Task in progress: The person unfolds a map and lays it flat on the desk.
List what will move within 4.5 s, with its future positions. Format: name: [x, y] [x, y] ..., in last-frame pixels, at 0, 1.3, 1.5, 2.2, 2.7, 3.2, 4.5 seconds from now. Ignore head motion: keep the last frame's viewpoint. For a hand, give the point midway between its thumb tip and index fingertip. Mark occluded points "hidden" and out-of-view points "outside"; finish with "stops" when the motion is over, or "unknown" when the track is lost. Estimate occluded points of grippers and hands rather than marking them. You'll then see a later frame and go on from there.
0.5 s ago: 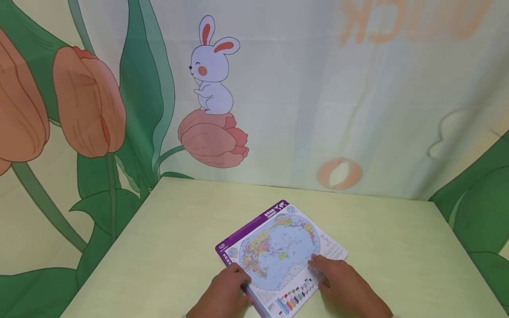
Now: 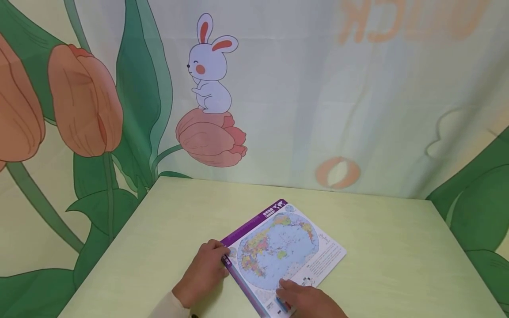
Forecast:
left hand: [232, 253] [229, 244] [230, 245] [233, 259] [238, 275] [237, 269] [239, 258]

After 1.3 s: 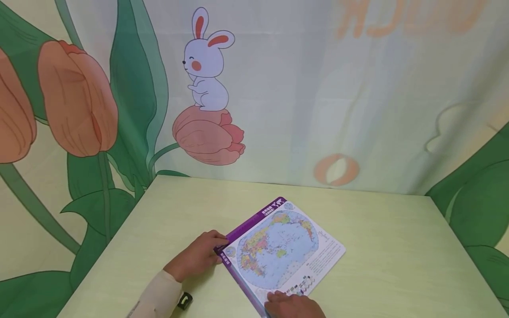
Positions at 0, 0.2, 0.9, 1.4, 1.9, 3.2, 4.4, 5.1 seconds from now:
folded world map with purple border: [279, 254] [279, 254] [278, 249] [276, 247] [275, 245] [279, 244] stops
left hand: [228, 243] [229, 244] [232, 258] [237, 275] [236, 268] [238, 257] stops

